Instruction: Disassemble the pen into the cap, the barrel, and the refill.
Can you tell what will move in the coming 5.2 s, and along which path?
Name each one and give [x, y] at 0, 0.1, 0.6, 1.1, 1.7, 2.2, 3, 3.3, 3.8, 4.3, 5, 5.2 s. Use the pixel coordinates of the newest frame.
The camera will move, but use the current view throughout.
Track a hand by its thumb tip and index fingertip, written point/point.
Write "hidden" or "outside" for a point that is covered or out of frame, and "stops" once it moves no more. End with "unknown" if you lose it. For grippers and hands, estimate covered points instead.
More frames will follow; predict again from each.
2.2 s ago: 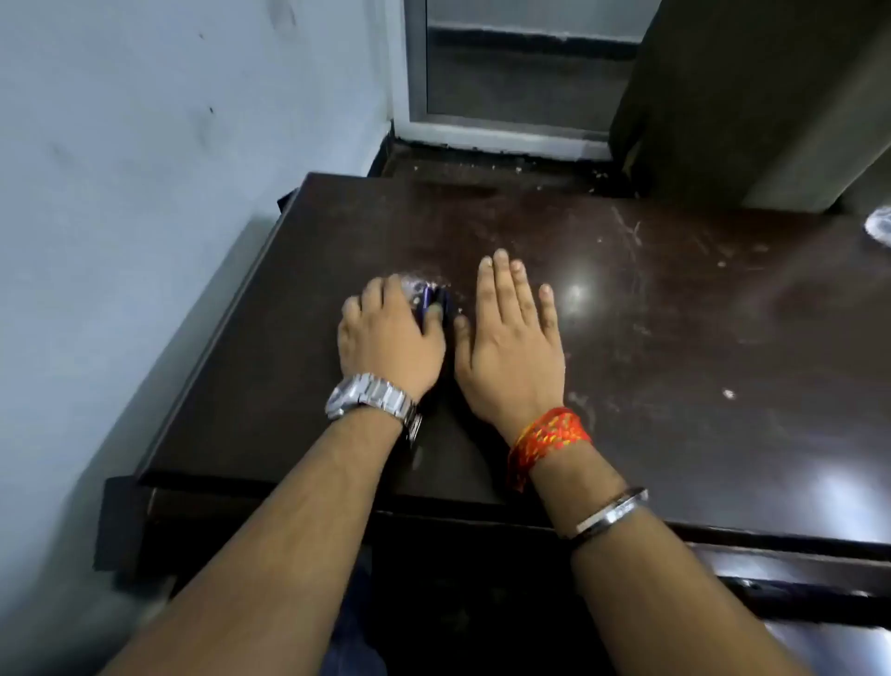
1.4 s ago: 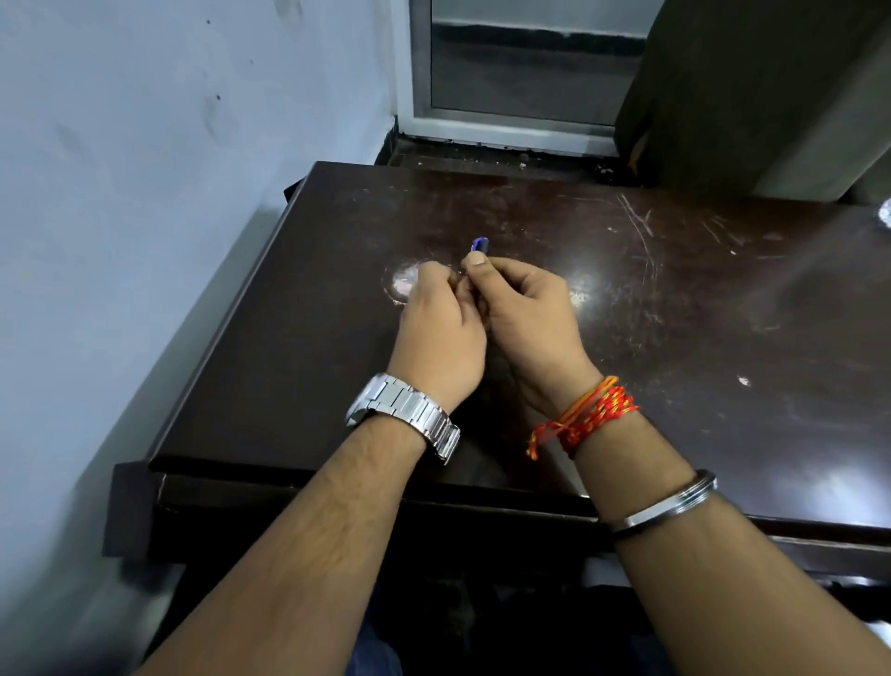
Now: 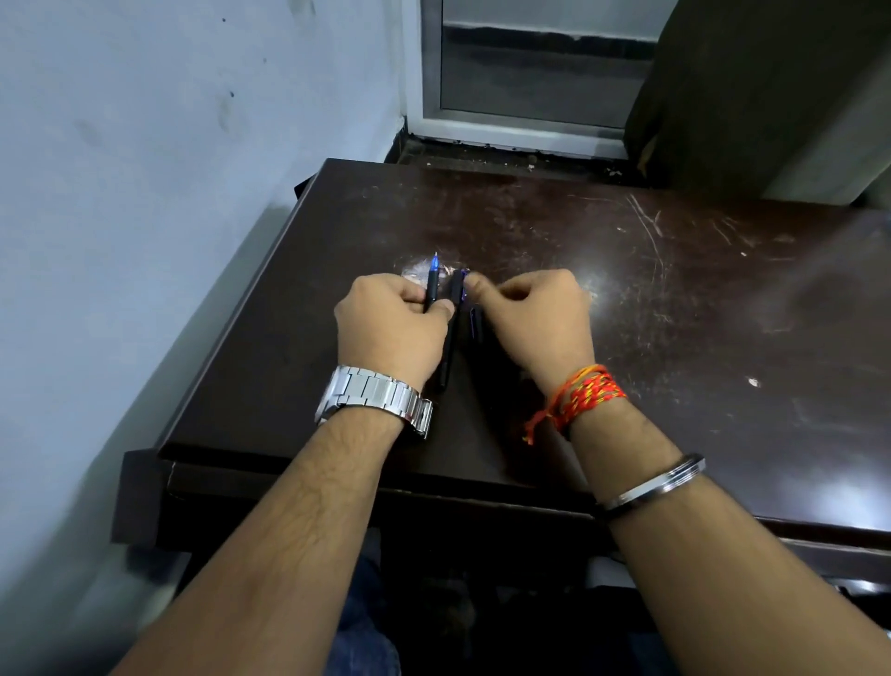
black pen barrel: [429, 302] [448, 302] [464, 304] [463, 310] [468, 305] [466, 303] [473, 304] [437, 303] [445, 306] [458, 310] hidden hidden
pen grip section with blue tip: [433, 273] [455, 290] [470, 267] [470, 268] [476, 266] [473, 265] [540, 225] [487, 309] hidden hidden [512, 336] [512, 336]
blue ink refill: hidden hidden hidden hidden hidden hidden [484, 274] [442, 270] [449, 275] [464, 282] [507, 258] [500, 262]
left hand: [452, 297]/[439, 303] [464, 301]/[448, 299] [483, 308]/[455, 271] [461, 305]/[445, 264] [474, 301]/[444, 253] [471, 304]/[439, 251] [480, 310]/[480, 290] [443, 299]/[443, 286] [452, 306]/[450, 290] [473, 309]/[469, 293] [426, 279]/[440, 303] [484, 294]/[484, 297]
right hand: [467, 269]/[490, 320] [456, 255]/[465, 305] [463, 271]/[454, 285] [448, 279]/[459, 276] [460, 272]/[480, 260] [458, 265]/[477, 260] [530, 220]/[545, 221] [480, 305]/[484, 313] [478, 312]/[479, 325] [458, 265]/[461, 303] [519, 233]/[510, 259] [497, 250]/[489, 278]

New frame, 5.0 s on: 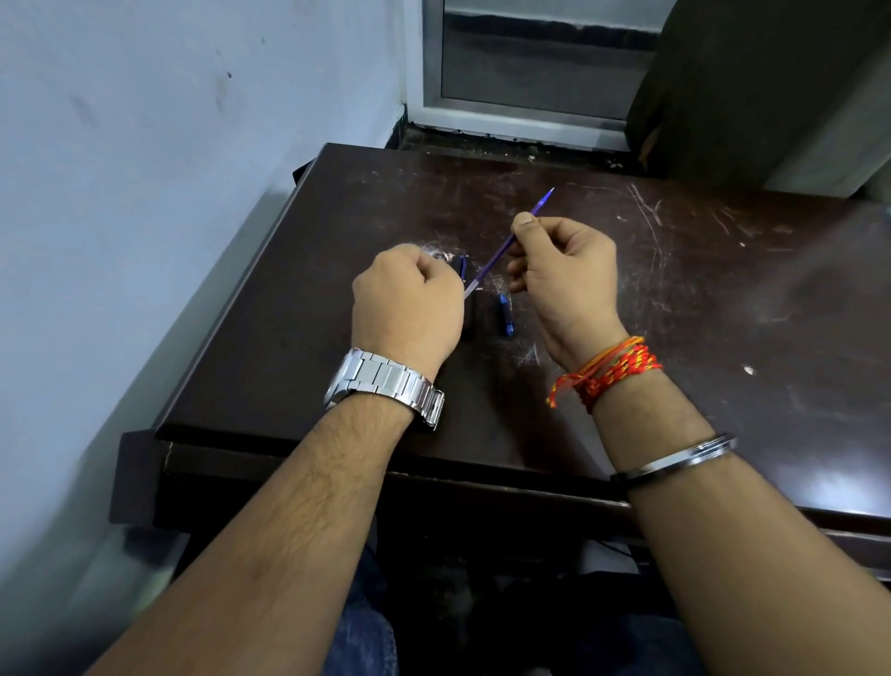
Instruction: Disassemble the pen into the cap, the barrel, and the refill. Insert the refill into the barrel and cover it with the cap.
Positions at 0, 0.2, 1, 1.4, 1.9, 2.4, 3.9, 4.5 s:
black pen barrel: hidden hidden hidden [434, 359] [453, 263] [502, 278] [512, 275] [476, 290]
blue ink refill: [507, 243] [499, 246] [432, 290] hidden hidden hidden hidden hidden
blue ink refill: [572, 287] [572, 287] [572, 287] [573, 303] [573, 322] [593, 322] [529, 234] [481, 218]
left hand: [425, 262]/[439, 286] [483, 278]/[483, 281] [423, 317]/[419, 316] [424, 293]/[422, 310] [460, 274]/[458, 227] [524, 285]/[504, 271] [526, 289]/[548, 275] [480, 268]/[504, 259]
right hand: [519, 218]/[510, 244] [497, 234]/[489, 263] [478, 297]/[477, 304] [485, 285]/[485, 304] [588, 295]/[581, 308] [593, 309]/[607, 306] [526, 237]/[527, 262] [487, 316]/[500, 325]

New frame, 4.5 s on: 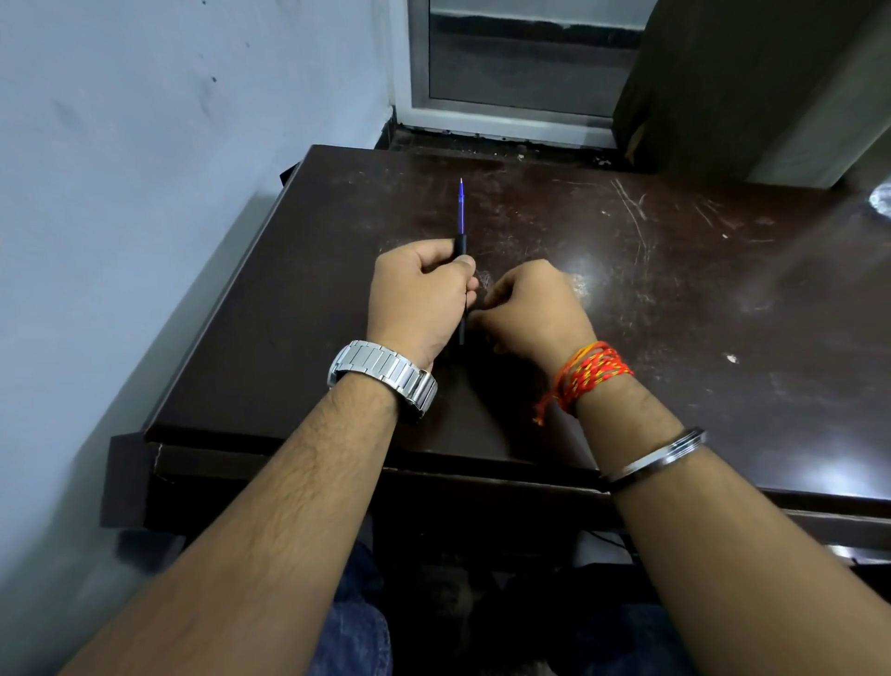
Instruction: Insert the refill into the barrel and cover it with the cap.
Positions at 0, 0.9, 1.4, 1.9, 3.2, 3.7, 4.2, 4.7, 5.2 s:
black pen barrel: [461, 286] [500, 319] [498, 319] [491, 305] stops
pen grip section with blue tip: hidden [550, 184] [531, 193] [501, 216] [511, 220] [512, 221] [517, 222] [520, 225] [512, 225]
blue ink refill: [461, 213] [519, 242] [518, 246] hidden hidden hidden hidden hidden hidden
left hand: [464, 264]/[487, 254] [497, 294]/[528, 289] [496, 291]/[529, 282] [489, 274]/[517, 266] [497, 278]/[524, 267] stops
right hand: [473, 311]/[487, 320] [544, 194]/[540, 186] [529, 209]/[518, 203] [505, 231]/[487, 232] [487, 234]/[508, 228] [494, 232]/[502, 234] [497, 224]/[516, 230] [493, 230]/[522, 233] [489, 240]/[502, 236]

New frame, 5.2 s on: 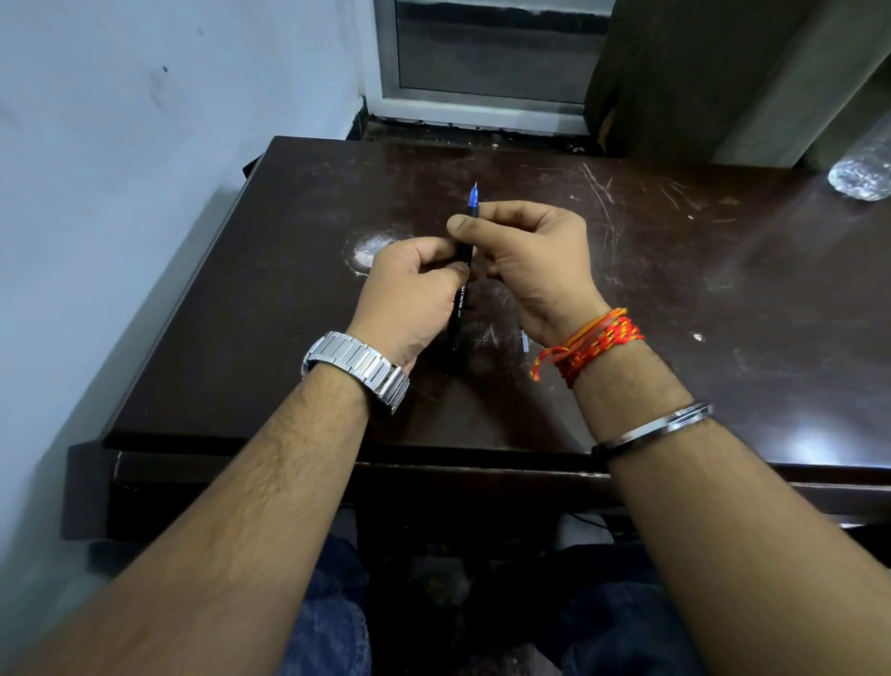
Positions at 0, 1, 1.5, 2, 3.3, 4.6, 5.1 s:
black pen barrel: [459, 298] [390, 247] [448, 304] [460, 302] [451, 272] [541, 322] [538, 334]
black pen cap with blue clip: hidden hidden [518, 174] [494, 179] [460, 190] [529, 261] [526, 256]
pen grip section with blue tip: [472, 209] [389, 192] [464, 223] [481, 222] hidden hidden hidden
left hand: [468, 267]/[491, 256] [383, 256]/[408, 233] [443, 280]/[469, 269] [460, 278]/[485, 269] [449, 245]/[470, 239] [406, 259]/[407, 244] [414, 290]/[402, 293]
right hand: [452, 227]/[465, 222] [432, 290]/[450, 293] [510, 194]/[510, 185] [490, 204]/[475, 197] [446, 229]/[456, 228] [531, 271]/[553, 287] [520, 249]/[529, 279]

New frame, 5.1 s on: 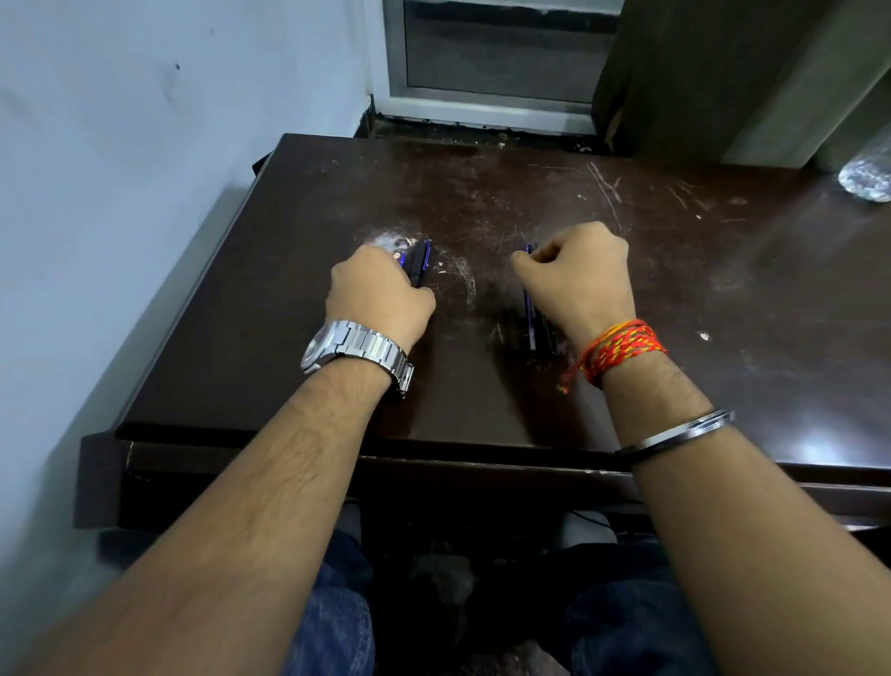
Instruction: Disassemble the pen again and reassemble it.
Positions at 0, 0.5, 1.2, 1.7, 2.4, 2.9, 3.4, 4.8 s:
black pen barrel: [416, 284] [432, 271] [455, 261] [396, 254] [436, 299] [453, 309] [453, 306] [456, 302]
black pen cap with blue clip: [423, 258] [441, 240] [471, 210] [498, 213] [464, 289] stops
pen grip section with blue tip: hidden hidden hidden [398, 224] [435, 233] [457, 229] stops
left hand: [421, 287]/[409, 290] [426, 279]/[422, 288] [462, 238]/[468, 261] [415, 258]/[434, 265] [454, 259]/[443, 258] [471, 272]/[460, 271] [470, 267]/[463, 266] [468, 267]/[460, 261]
right hand: [527, 247]/[536, 277] [458, 243]/[469, 278] [451, 216]/[450, 256] [480, 213]/[501, 224] [462, 226]/[472, 262] [439, 233]/[452, 263] [462, 226]/[451, 263] [454, 228]/[451, 236]

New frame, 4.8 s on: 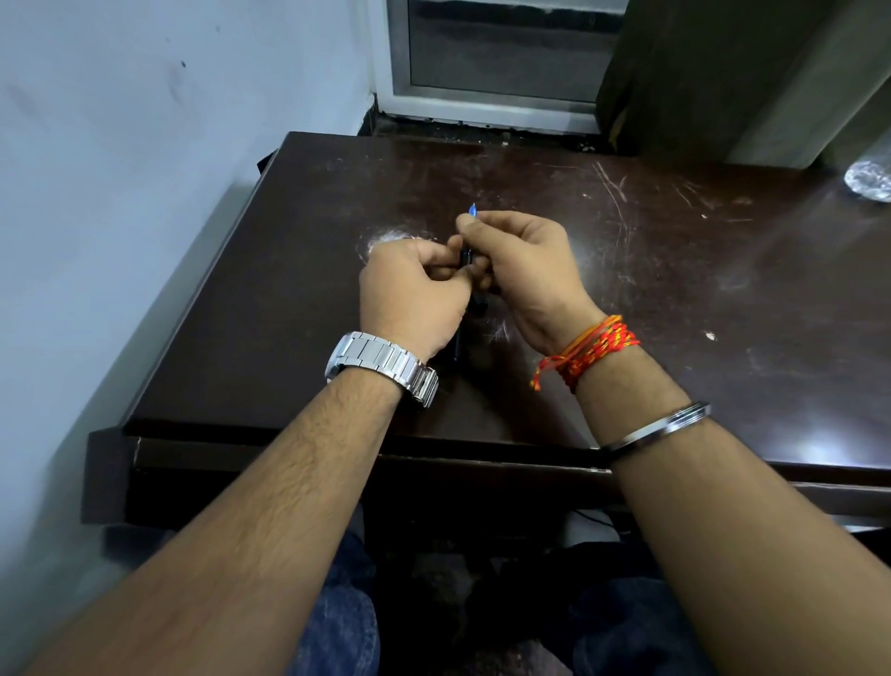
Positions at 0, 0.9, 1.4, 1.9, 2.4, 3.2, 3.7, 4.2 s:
black pen barrel: [462, 300] [462, 303] [460, 303] [467, 312] [448, 312] [462, 288] hidden hidden
pen grip section with blue tip: [471, 226] [473, 224] [470, 223] [547, 177] [488, 274] [484, 296] stops
blue ink refill: hidden hidden hidden [486, 250] [451, 238] [472, 234] [485, 235] [431, 264]
left hand: [475, 265]/[467, 259] [471, 266]/[469, 260] [472, 268]/[470, 260] [486, 289]/[480, 280] [461, 270]/[452, 264] [474, 283]/[470, 275] [468, 272]/[460, 294] [411, 302]/[399, 305]
right hand: [461, 226]/[458, 234] [460, 230]/[467, 229] [459, 224]/[461, 233] [531, 188]/[531, 189] [489, 275]/[486, 289] [464, 248]/[467, 262] [475, 229]/[477, 245] [467, 234]/[468, 253]

